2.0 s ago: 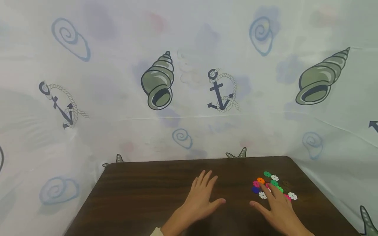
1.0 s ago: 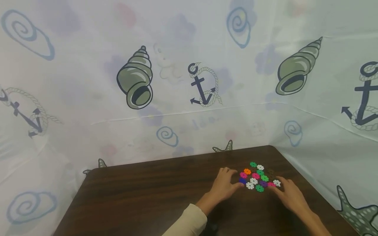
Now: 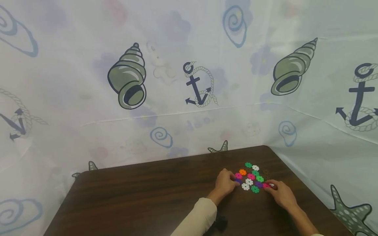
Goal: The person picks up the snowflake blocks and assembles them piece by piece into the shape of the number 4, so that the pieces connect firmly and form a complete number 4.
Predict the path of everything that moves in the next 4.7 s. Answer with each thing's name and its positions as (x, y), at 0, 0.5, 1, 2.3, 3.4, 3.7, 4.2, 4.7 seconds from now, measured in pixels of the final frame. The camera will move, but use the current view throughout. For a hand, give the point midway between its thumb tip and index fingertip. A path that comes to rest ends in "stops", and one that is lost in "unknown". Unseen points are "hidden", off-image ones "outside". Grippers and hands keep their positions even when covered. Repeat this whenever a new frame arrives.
blue snowflake block: (239, 181) (229, 182) (218, 180) (170, 172) (177, 172) (177, 172) (171, 169) (171, 168)
pink snowflake block: (266, 186) (264, 188) (241, 178) (184, 170) (184, 169) (184, 169) (180, 167) (179, 166)
left hand: (232, 181) (223, 182) (213, 179) (166, 172) (176, 174) (175, 172) (169, 171) (168, 171)
right hand: (260, 185) (257, 186) (236, 176) (180, 169) (181, 167) (179, 167) (210, 160) (255, 152)

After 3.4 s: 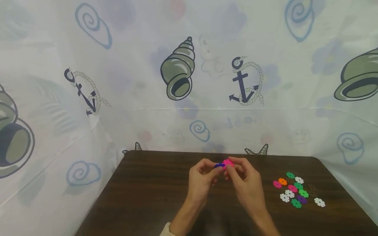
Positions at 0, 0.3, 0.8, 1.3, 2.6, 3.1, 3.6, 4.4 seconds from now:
blue snowflake block: (219, 166) (219, 165) (214, 162) (213, 161) (215, 162) (216, 163) (217, 164) (219, 165)
white snowflake block: (320, 202) (320, 202) (320, 202) (320, 202) hidden (306, 191) (273, 170) (244, 161)
left hand: (215, 167) (215, 166) (209, 164) (209, 163) (211, 164) (212, 165) stops
right hand: (221, 162) (220, 161) (251, 160) (304, 161) unknown

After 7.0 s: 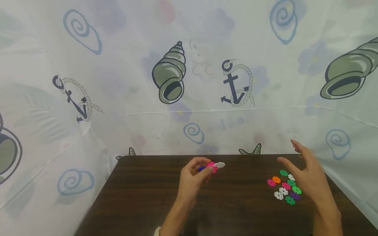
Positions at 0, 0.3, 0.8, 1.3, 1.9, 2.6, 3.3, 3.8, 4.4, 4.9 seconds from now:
brown snowflake block: (304, 184) (304, 184) (304, 184) (304, 184) (303, 183) (304, 167) (269, 151) (251, 154) (236, 164) (227, 167)
left hand: (207, 164) (208, 164) (209, 164) (210, 165) (208, 165) (208, 167) (208, 167) (209, 167) (212, 169) (215, 171)
right hand: (281, 148) (305, 157) (321, 176) (306, 181) (301, 183) (301, 165) (266, 152) (249, 156) (230, 163) (225, 166)

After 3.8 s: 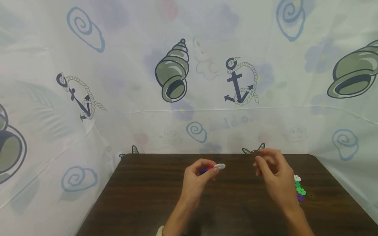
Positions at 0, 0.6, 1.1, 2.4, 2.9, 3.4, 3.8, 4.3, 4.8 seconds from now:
brown snowflake block: (256, 155) (241, 164) (232, 167) (231, 167) (232, 168) (234, 168) (232, 167) (231, 168) (228, 168)
left hand: (213, 167) (216, 168) (218, 170) (219, 170) (220, 170) (221, 171) (220, 171) (219, 171) (216, 170)
right hand: (253, 155) (233, 163) (229, 165) (270, 154) (316, 162) (309, 174) (297, 171) (294, 175) (291, 167)

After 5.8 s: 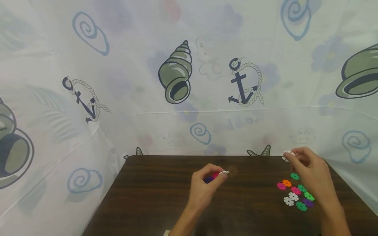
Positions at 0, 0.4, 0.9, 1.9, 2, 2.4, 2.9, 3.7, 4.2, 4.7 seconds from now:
white snowflake block: (288, 156) (272, 156) (250, 165) (238, 170) (239, 170) (237, 173) stops
right hand: (282, 154) (267, 157) (246, 166) (235, 171) (235, 171) (233, 174) (286, 151) (314, 166) (297, 169) (291, 171)

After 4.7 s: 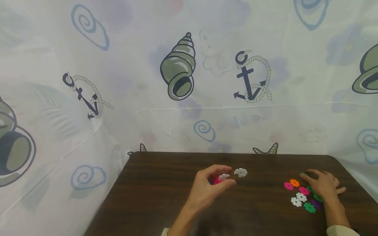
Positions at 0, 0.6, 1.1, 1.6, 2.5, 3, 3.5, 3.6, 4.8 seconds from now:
green snowflake block: (303, 176) (306, 178) (305, 163) (306, 157) (285, 163) (272, 173) (254, 183) (253, 183) (250, 180)
right hand: (300, 171) (300, 172) (298, 157) (296, 151) (273, 156) (262, 160) (251, 167) (249, 167) (241, 168)

